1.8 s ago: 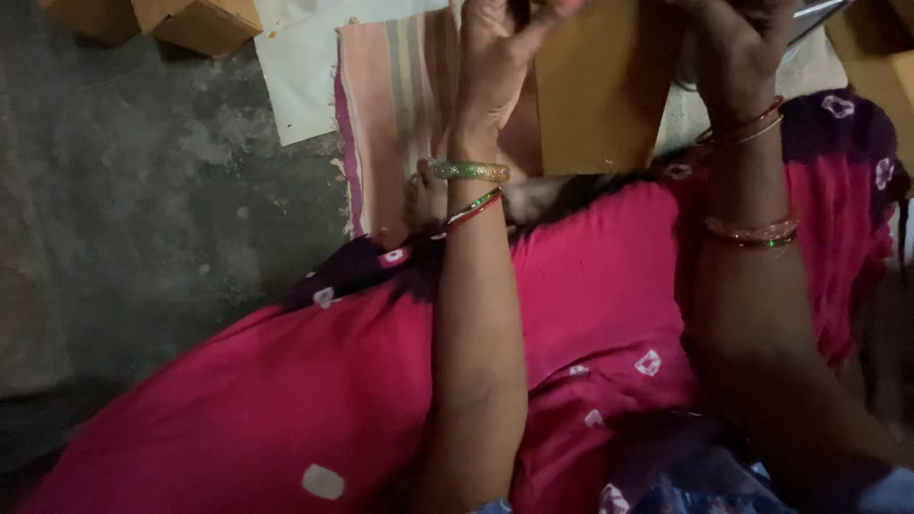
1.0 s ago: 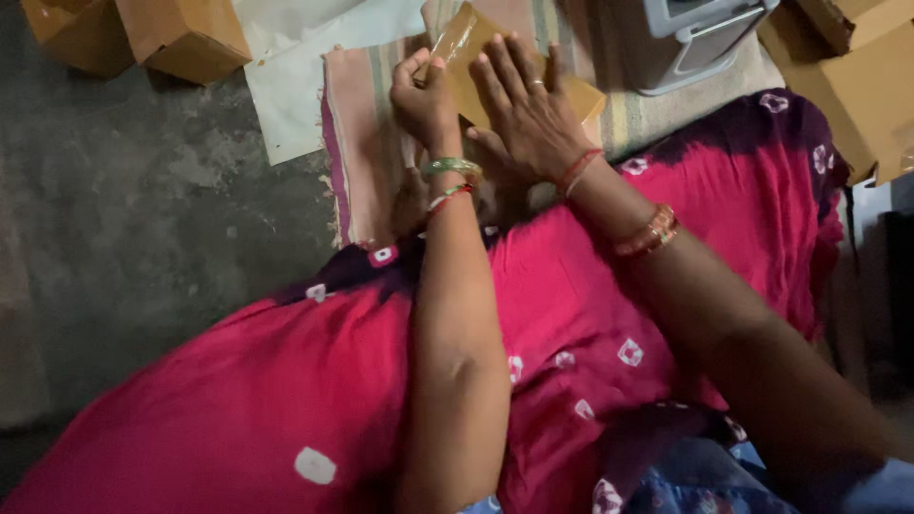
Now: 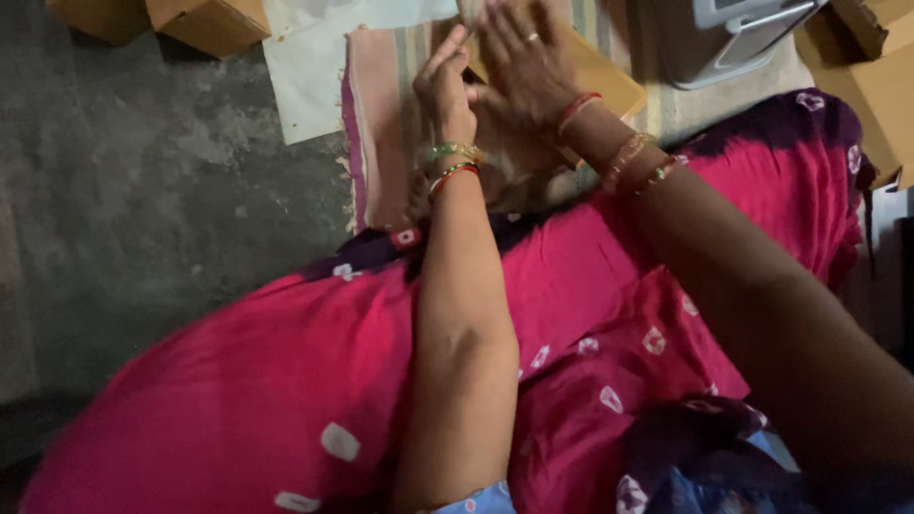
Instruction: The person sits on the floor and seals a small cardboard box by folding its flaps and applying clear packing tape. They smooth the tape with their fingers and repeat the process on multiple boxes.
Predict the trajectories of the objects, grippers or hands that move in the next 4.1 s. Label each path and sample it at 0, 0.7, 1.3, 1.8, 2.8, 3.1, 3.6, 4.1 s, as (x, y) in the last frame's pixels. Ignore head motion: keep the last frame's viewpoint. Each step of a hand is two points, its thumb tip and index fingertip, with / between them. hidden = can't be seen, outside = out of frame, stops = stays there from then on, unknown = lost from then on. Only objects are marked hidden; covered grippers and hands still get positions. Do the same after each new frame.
small brown taped cardboard box: (550, 79) (556, 82) (559, 76) (559, 75) (516, 31) (521, 57) (518, 75) (521, 73)
left hand: (462, 60)/(456, 35) (469, 50)/(459, 37) (470, 48)/(459, 41) (471, 43)/(462, 37) (419, 28)/(439, 30) (408, 69)/(424, 60) (450, 33)/(439, 52) (458, 33)/(446, 58)
right hand: (467, 97)/(481, 21) (480, 70)/(492, 14) (490, 49)/outside (490, 120)/(495, 48) (551, 82)/(542, 23) (527, 117)/(533, 48) (515, 69)/outside (512, 42)/outside

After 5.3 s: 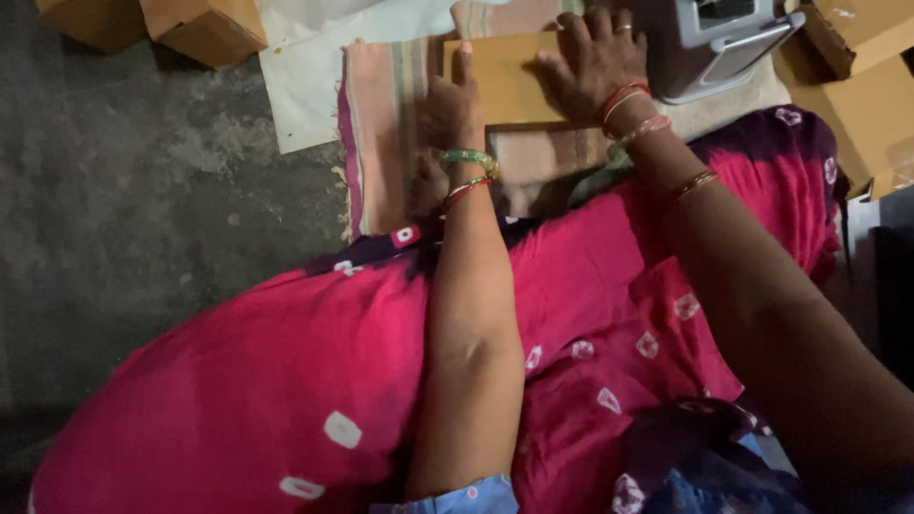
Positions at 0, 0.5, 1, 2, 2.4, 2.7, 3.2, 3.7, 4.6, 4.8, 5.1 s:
small brown taped cardboard box: (526, 81) (523, 70) (535, 78) (535, 78) (531, 85) (527, 80) (545, 57) (535, 65) (544, 73) (542, 86) (535, 80)
left hand: (467, 45)/(452, 90) (431, 41)/(451, 39) (451, 48)/(462, 59) (462, 53)/(447, 78) (464, 56)/(449, 84) (429, 43)/(449, 66) (453, 53)/(459, 49) (455, 58)/(449, 43) (465, 78)/(458, 80) (464, 61)/(467, 73) (461, 56)/(445, 65)
right hand: (543, 63)/(567, 25) (545, 23)/(565, 18) unknown

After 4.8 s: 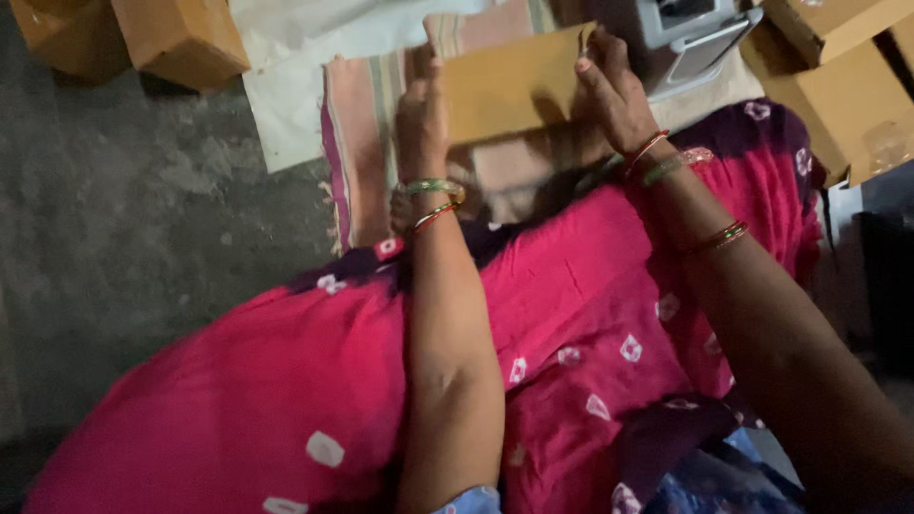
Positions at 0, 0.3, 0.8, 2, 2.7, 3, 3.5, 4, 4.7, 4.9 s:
brown cardboard box with loose flaps: (828, 23) (828, 23) (828, 23) (833, 21) (458, 69) (458, 77) (478, 72) (492, 61) (491, 61) (461, 58)
left hand: (431, 65)/(439, 74) (428, 60)/(417, 67) (455, 61)/(408, 65) (475, 55)/(478, 55) (399, 63)/(409, 54) (440, 82)/(439, 81) (445, 52)/(445, 37) (435, 44)/(434, 30) (427, 51)/(427, 50) (391, 49)/(403, 25)
right hand: (583, 67)/(591, 34) (573, 53)/(588, 9) (533, 104)/(574, 19) outside (535, 115)/(530, 119) (558, 103)/(565, 83) (530, 116)/(556, 57) (533, 114)/(548, 55) (542, 102)/(535, 67) (545, 120)/(511, 94)

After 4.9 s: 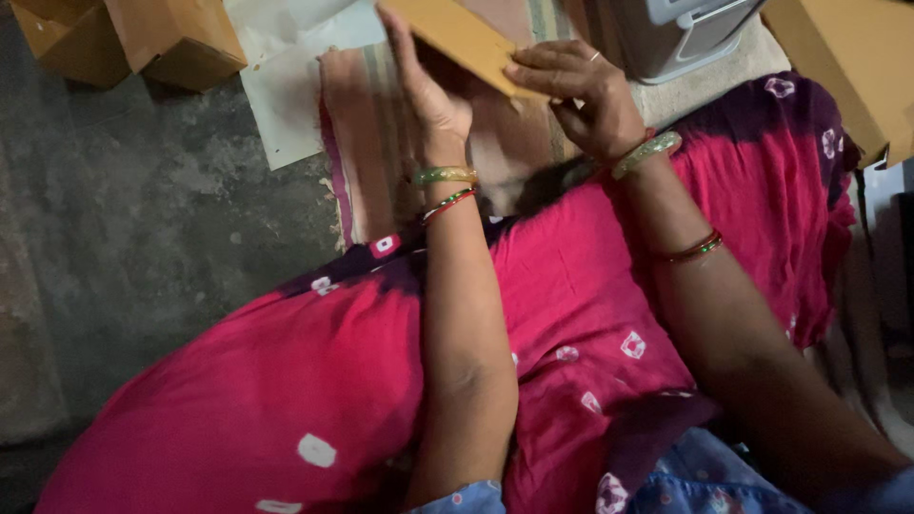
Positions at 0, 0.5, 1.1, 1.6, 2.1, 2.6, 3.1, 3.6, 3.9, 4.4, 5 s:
brown cardboard box with loose flaps: (460, 40) (451, 49) (510, 75) (510, 76) (498, 80) (521, 76) (512, 59) (492, 73) (486, 69) (489, 77) (485, 80)
left hand: (392, 33)/(407, 5) (428, 29)/(425, 16) (438, 6)/outside outside outside (550, 22)/(506, 15) (503, 150)/(479, 43) (500, 134)/(495, 69) (493, 122)/(482, 88) (495, 122)/(492, 80) (503, 119)/(482, 69)
right hand: (553, 101)/(515, 75) (583, 73)/(558, 26) (530, 104)/(552, 2) (511, 132)/(548, 11) (507, 132)/(519, 62) (518, 133)/(520, 90) (536, 85)/(545, 76) (499, 112)/(493, 42) (498, 90)/(500, 23) (473, 129)/(453, 68) (498, 92)/(478, 52)

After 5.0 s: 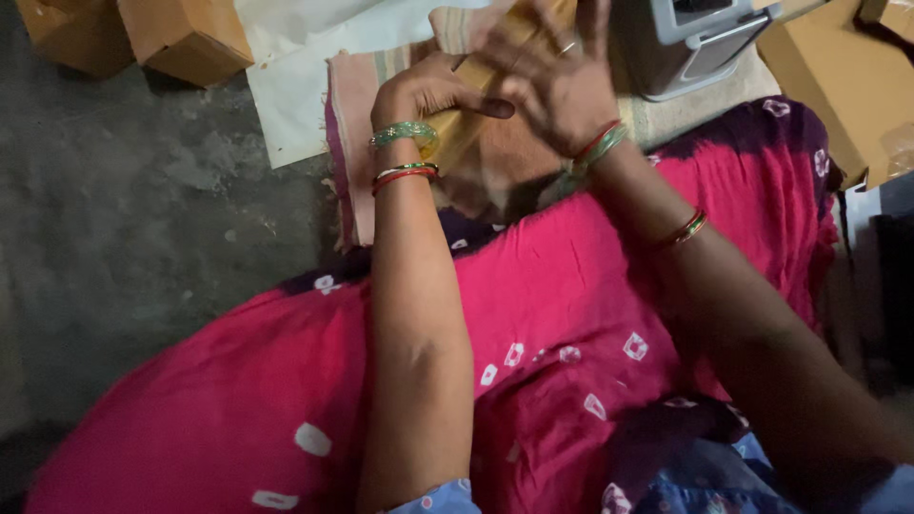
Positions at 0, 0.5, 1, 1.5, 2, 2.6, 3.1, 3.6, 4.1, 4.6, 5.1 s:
brown cardboard box with loose flaps: (488, 74) (489, 71) (493, 71) (486, 67) (488, 67) (524, 63) (546, 64) (552, 55) (554, 60) (555, 56) (537, 66)
left hand: (505, 114)/(484, 70) (503, 111)/(492, 72) (498, 114)/(478, 78) (498, 103)/(468, 76) (472, 39)/outside (519, 32)/(512, 22) (566, 77)/(530, 34) (578, 84)/(554, 56) (579, 92)/(515, 47) (581, 103)/(559, 68) (546, 94)/(531, 60)
right hand: (502, 82)/(484, 44) (522, 56)/(506, 22) (536, 22)/outside (544, 20)/outside (553, 47)/(561, 1) (508, 72)/outside (551, 4)/outside (520, 19)/outside (531, 35)/outside (529, 40)/outside outside

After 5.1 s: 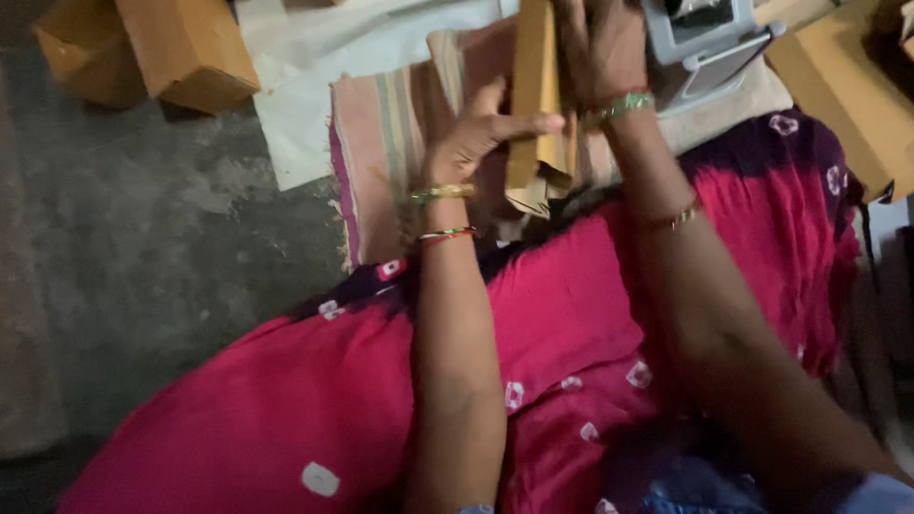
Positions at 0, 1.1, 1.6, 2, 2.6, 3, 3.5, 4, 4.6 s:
brown cardboard box with loose flaps: (538, 89) (522, 75) (523, 67) (527, 65) (536, 79) (539, 74) (533, 78) (534, 86) (529, 90)
left hand: (546, 126)/(532, 81) (519, 32)/outside (510, 17)/outside (483, 14)/outside (461, 3)/outside (449, 9)/outside (457, 18)/outside (478, 15)/outside (485, 15)/(486, 12)
right hand: (559, 9)/outside (540, 79)/(530, 12) (577, 10)/outside (579, 12)/outside (577, 22)/outside (603, 25)/outside (589, 17)/outside (583, 48)/outside (594, 20)/outside

